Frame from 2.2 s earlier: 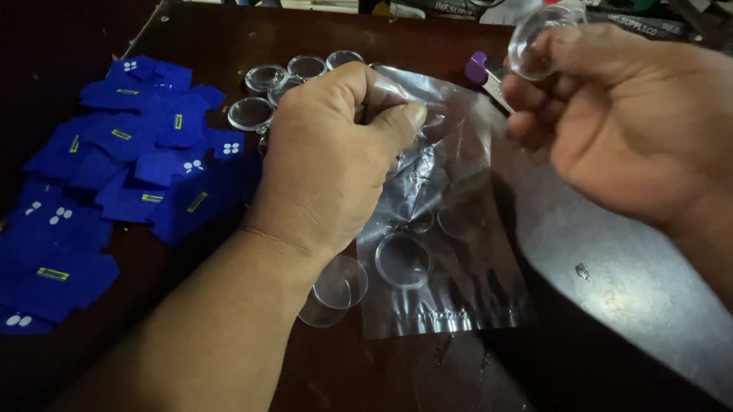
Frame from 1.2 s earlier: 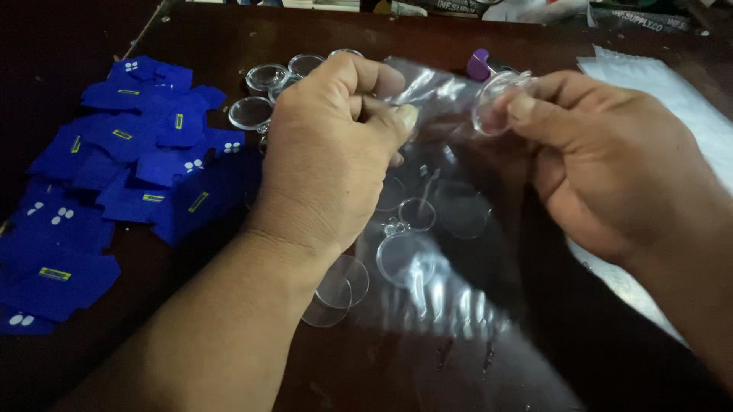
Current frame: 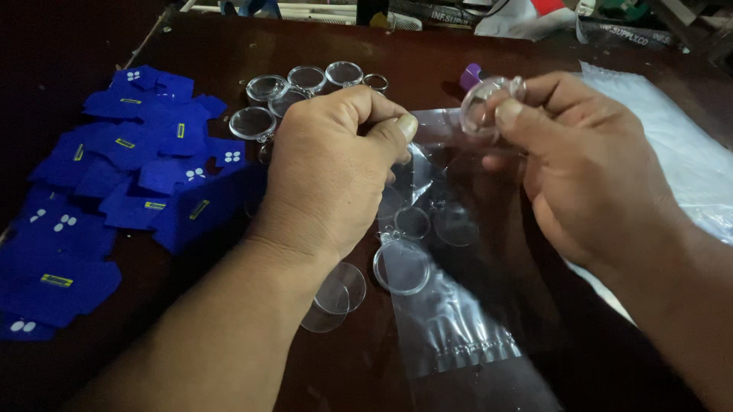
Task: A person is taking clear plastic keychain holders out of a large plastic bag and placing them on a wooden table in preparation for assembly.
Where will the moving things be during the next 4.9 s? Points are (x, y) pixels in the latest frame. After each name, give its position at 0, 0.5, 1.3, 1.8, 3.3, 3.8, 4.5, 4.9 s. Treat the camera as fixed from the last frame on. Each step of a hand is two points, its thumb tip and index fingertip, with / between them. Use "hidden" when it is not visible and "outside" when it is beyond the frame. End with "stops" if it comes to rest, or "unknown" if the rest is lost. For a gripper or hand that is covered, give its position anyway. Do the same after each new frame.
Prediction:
clear plastic bag: (460, 238) (470, 239) (469, 239) (471, 237) (441, 248) (446, 251) (449, 255) (452, 226)
clear round keychain holder: (487, 105) (502, 27) (465, 100) (489, 67) (472, 177) (489, 197) (493, 195) (516, 190)
left hand: (412, 120)/(415, 141) (410, 122)/(411, 145) (410, 115)/(412, 140) (407, 115)/(409, 141) (413, 127)/(413, 147) (409, 122)/(411, 144) (405, 118)/(410, 145) (401, 106)/(413, 123)
right hand: (501, 107)/(499, 106) (514, 16)/(511, 32) (475, 94)/(480, 92) (509, 65)/(502, 74) (471, 120)/(452, 99) (459, 156)/(449, 153) (470, 182)/(472, 168) (493, 189)/(511, 162)

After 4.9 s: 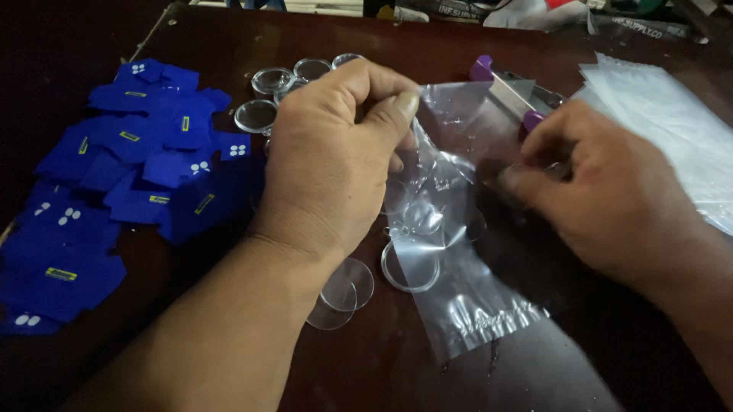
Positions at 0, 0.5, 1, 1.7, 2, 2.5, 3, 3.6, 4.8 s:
clear plastic bag: (464, 220) (476, 221) (473, 203) (456, 211) (456, 220) (451, 239) (455, 220) (461, 221) (448, 230)
clear round keychain holder: (529, 183) (514, 180) (546, 163) (526, 71) (505, 108) (518, 108) (531, 78) (491, 61) (531, 47)
left hand: (411, 94)/(424, 113) (422, 92)/(428, 112) (420, 119)/(426, 130) (414, 125)/(422, 135) (418, 125)/(428, 133) (424, 120)/(434, 138) (415, 119)/(423, 116) (423, 123)/(428, 117) (423, 102)/(418, 137)
right hand: (505, 183)/(524, 155) (507, 139)/(494, 151) (549, 126)/(536, 120) (544, 42)/(536, 45) (505, 89)/(507, 91) (523, 87)/(518, 92) (545, 64)/(532, 64) (492, 34)/(494, 47) (544, 4)/(528, 47)

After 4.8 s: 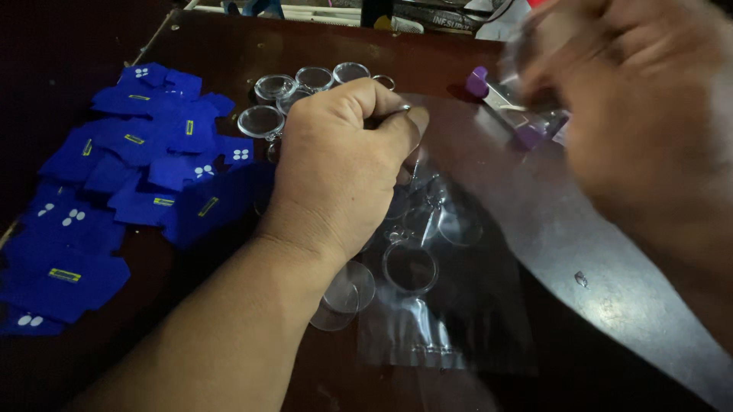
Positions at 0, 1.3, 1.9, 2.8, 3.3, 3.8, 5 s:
clear round keychain holder: (527, 63) (495, 80) (469, 103) (465, 109) (477, 224) (477, 224) (489, 235)
left hand: (424, 111)/(419, 144) (427, 116)/(422, 139) (423, 117)/(426, 134) (423, 116)/(428, 135) (419, 114)/(419, 134) stops
right hand: (539, 23)/(524, 62) (512, 42)/(491, 73) (475, 70)/(461, 95) (472, 66)/(459, 86) (540, 57)/(510, 59) (586, 165)/(571, 151) (483, 258)/(481, 226)

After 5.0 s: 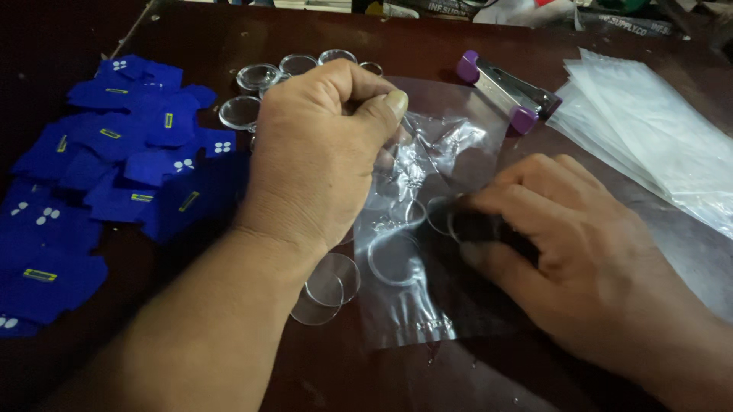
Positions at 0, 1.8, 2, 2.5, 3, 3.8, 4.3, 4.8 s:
clear plastic bag: (433, 215) (440, 239) (418, 226) (445, 217) (479, 233) (441, 226) (432, 230) (428, 225)
clear round keychain holder: (475, 223) (529, 217) (515, 242) (569, 195) (609, 103) (496, 6) (508, 22) (485, 67)
left hand: (403, 96)/(404, 115) (410, 131)/(416, 147) (400, 117)/(406, 130) (417, 102)/(419, 117) (441, 117)/(449, 126) (422, 106)/(424, 121) (404, 117)/(408, 130) (399, 108)/(406, 126)
right hand: (471, 247)/(470, 215) (517, 233)/(510, 214) (511, 252)/(501, 233) (564, 193)/(552, 149) (578, 115)/(566, 91) (506, 9)/outside (539, 16)/(540, 16) (506, 41)/(496, 60)

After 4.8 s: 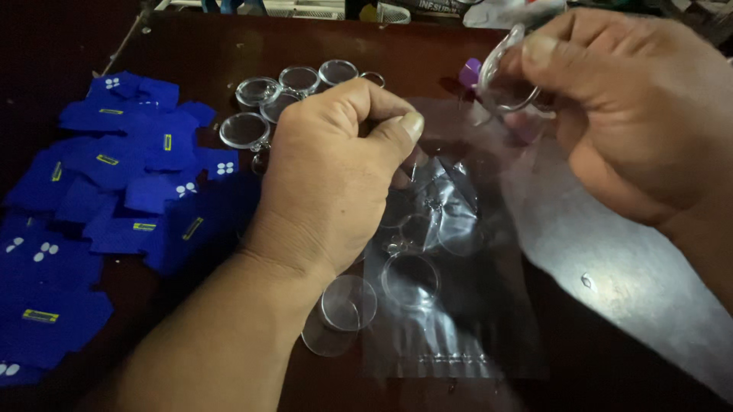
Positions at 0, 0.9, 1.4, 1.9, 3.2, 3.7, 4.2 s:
clear plastic bag: (449, 243) (454, 242) (456, 241) (455, 244) (472, 248) stops
clear round keychain holder: (506, 73) (483, 115) (491, 102) (481, 118) (487, 114) (484, 108) (490, 106)
right hand: (526, 45)/(515, 65) (493, 94)/(478, 110) (496, 78)/(493, 91) (482, 96)/(482, 102) (483, 84)/(489, 91) (481, 79)/(484, 86) (493, 74)/(495, 86)

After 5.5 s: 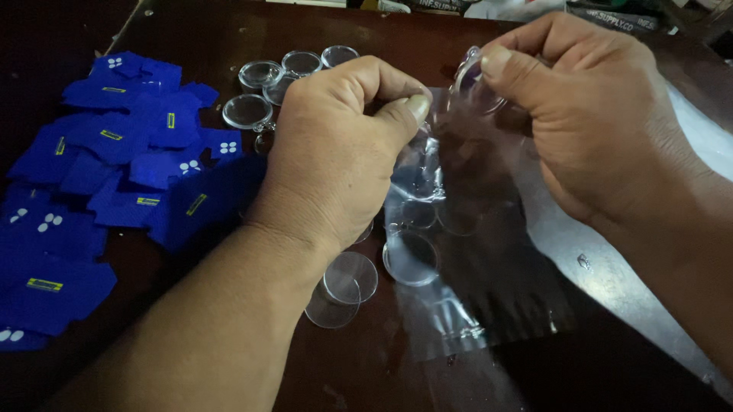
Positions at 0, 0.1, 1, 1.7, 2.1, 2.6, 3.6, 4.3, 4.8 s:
clear plastic bag: (472, 227) (467, 226) (447, 211) (443, 213) (445, 203) (456, 219) (457, 215) (461, 216) (467, 222)
clear round keychain holder: (480, 85) (476, 92) (491, 172) (489, 175) (510, 160) (545, 49) (504, 114) (523, 127) (557, 95)
left hand: (426, 101)/(434, 114) (424, 96)/(432, 114) (418, 83)/(425, 95) (408, 84)/(414, 99) (408, 81)/(415, 96) (418, 98)/(427, 106) (419, 111)/(415, 120) (420, 114)/(424, 117) (422, 114)/(428, 129)
right hand: (480, 51)/(484, 59) (473, 63)/(480, 69) (500, 137)/(465, 129) (480, 173)/(475, 156) (477, 170)/(526, 151) (575, 38)/(576, 54) (523, 115)/(533, 108) (534, 115)/(536, 119) (580, 92)/(597, 80)

